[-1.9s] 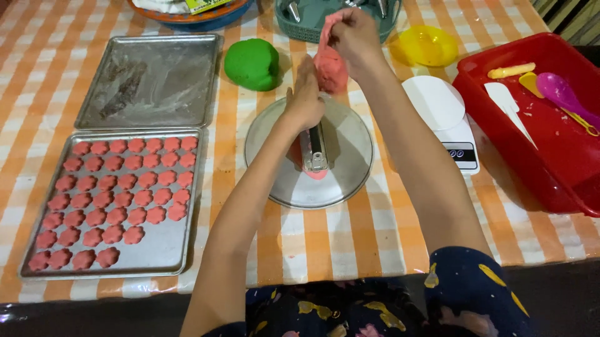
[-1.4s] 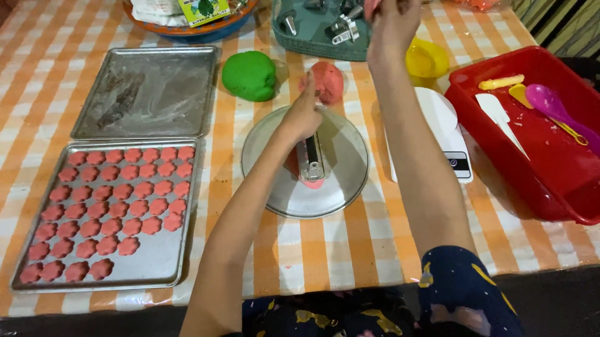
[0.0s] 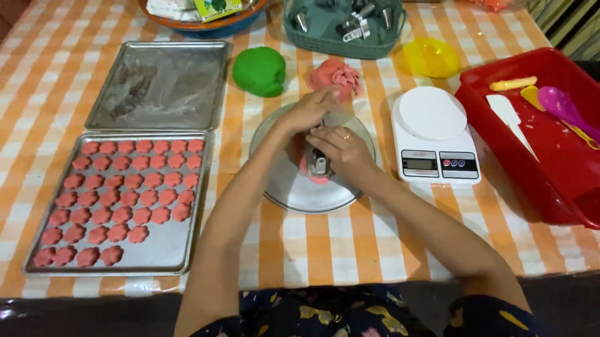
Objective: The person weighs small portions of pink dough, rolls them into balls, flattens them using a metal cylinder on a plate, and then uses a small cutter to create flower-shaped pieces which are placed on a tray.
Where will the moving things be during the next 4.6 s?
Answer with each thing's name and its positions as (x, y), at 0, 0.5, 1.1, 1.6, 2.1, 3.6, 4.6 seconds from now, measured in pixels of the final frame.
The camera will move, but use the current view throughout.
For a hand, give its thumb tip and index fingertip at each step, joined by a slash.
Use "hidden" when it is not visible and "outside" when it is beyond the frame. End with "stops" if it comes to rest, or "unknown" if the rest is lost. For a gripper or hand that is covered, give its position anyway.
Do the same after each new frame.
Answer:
metal cookie cutter with black handle: (318, 157) (317, 147) (318, 149) (316, 125) (318, 147) (320, 163) (313, 145)
long pink dough scrap strip: (306, 167) (306, 167) (322, 153) (422, 193) (371, 40) hidden hidden
left hand: (334, 95)/(341, 90) (295, 136)/(306, 112) (272, 165)/(280, 163) (361, 174)/(364, 170) (349, 41)/(353, 41) (344, 112)/(337, 94) (308, 149)/(292, 120)
right hand: (322, 145)/(307, 142) (320, 142)/(310, 144) (319, 142)/(311, 143) (314, 149)/(309, 142) (332, 138)/(313, 143) (341, 157)/(340, 153) (319, 112)/(320, 101)

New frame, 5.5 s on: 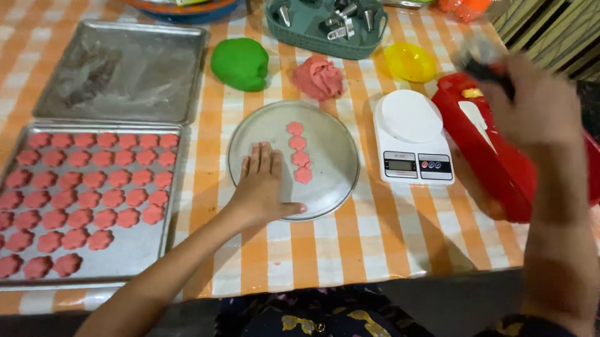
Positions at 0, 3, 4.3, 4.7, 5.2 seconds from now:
metal cookie cutter with black handle: (487, 73) hidden (522, 156) stops
pink dough flower: (295, 128) (93, 253) (121, 265) (121, 265) hidden
pink dough flower: (298, 143) (298, 143) (300, 148) (235, 152) (130, 241)
left hand: (306, 210)/(277, 151) (108, 231)/(106, 217) (302, 146)/(307, 138) (234, 160)/(241, 156) (126, 240)/(132, 234)

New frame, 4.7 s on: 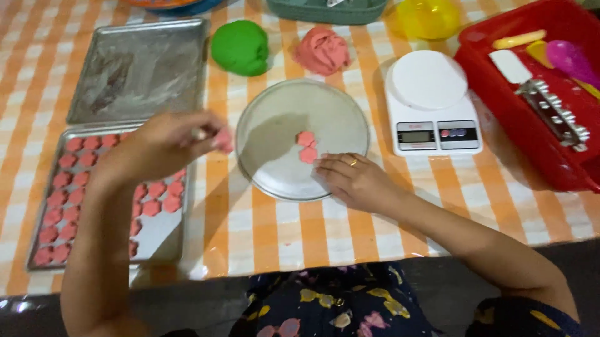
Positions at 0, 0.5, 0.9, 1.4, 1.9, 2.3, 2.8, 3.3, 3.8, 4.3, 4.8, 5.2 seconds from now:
pink dough flower: (223, 139) (149, 227) (155, 226) hidden hidden hidden hidden (156, 226) stops
pink dough flower: (306, 139) (306, 139) (306, 139) (306, 139) (309, 143) (312, 146) (309, 137) (176, 204) (152, 250) stops
left hand: (223, 147)/(232, 143) (146, 227)/(151, 221) (153, 226)/(149, 219) (200, 181)/(200, 171) (307, 154)/(314, 144) (309, 144)/(317, 135) (301, 139)/(308, 137) (167, 213)/(175, 201) (146, 250)/(149, 245) (169, 214)/(166, 200) (311, 151)/(314, 155) (337, 14)/(343, 12)

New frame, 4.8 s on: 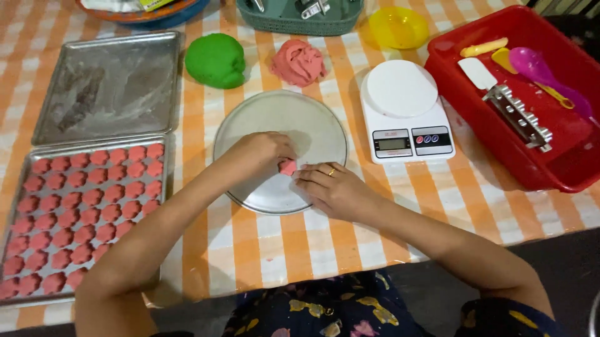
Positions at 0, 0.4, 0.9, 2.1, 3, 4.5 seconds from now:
pink dough flower: (288, 168) (288, 168) (288, 168) (216, 181) (151, 245) (152, 246)
left hand: (288, 159)/(292, 163) (305, 22)/(310, 20) (292, 140)/(295, 136) (213, 191)/(222, 184) (142, 246)/(148, 235) (278, 16)/(290, 31)
right hand: (305, 192)/(295, 184) (307, 191)/(296, 183) (306, 191)/(296, 183) (306, 193)/(295, 184) (307, 191)/(296, 183) (320, 129)/(309, 104)

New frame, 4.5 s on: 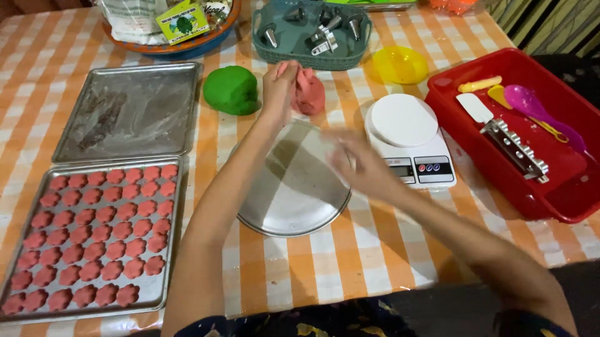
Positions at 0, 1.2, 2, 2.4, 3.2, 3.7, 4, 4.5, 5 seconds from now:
metal cookie cutter with black handle: (515, 150) (515, 150) (487, 135) (519, 143) (522, 168) stops
white spatula: (475, 109) (475, 109) (475, 109) (475, 109) (482, 106) (511, 66) (336, 77) (288, 97) (283, 89)
pink dough portion: (286, 71) (398, 114) stops
left hand: (292, 57)/(302, 69) (288, 68)/(286, 61) (307, 106)/(297, 86) (308, 108)/(298, 85) (302, 108)/(294, 92) (296, 100)/(293, 95) (294, 110)/(288, 98) (282, 102)/(287, 104) (281, 104)/(287, 107)
right hand: (328, 158)/(319, 136) (458, 91)/(457, 80) (497, 144)/(490, 123) (522, 129)/(521, 114) (519, 137)/(519, 143) (525, 90)/(555, 91) (392, 125)/(388, 117) (321, 122)/(317, 105) (309, 111)/(308, 107)

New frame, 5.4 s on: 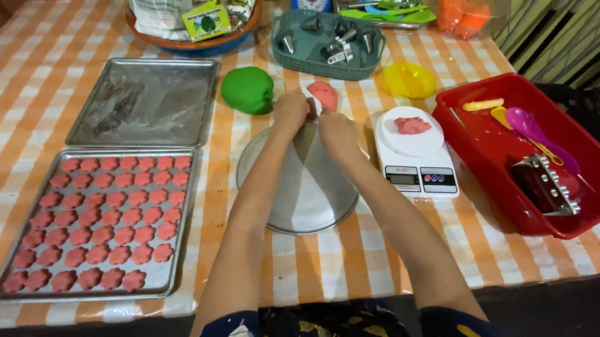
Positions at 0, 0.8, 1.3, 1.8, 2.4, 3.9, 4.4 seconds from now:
white spatula: (313, 103) (405, 58) (516, 137) (488, 136) stops
pink dough portion: (412, 124) (412, 124) (408, 124) (404, 123) (377, 130) (359, 124) (308, 102)
small pink dough chunk: (309, 109) (366, 60) hidden hidden hidden hidden hidden
left hand: (301, 105)/(301, 109) (363, 73)/(377, 58) (419, 149)/(438, 117) (349, 38)/(332, 0) (398, 173)/(394, 98) (377, 132)/(367, 121) (318, 85)/(319, 33)
right hand: (331, 121)/(330, 117) (409, 100)/(414, 77) (534, 155)/(520, 140) (409, 129)/(401, 111) (409, 85)/(395, 110) (402, 74)/(378, 86) (328, 111)/(341, 47)

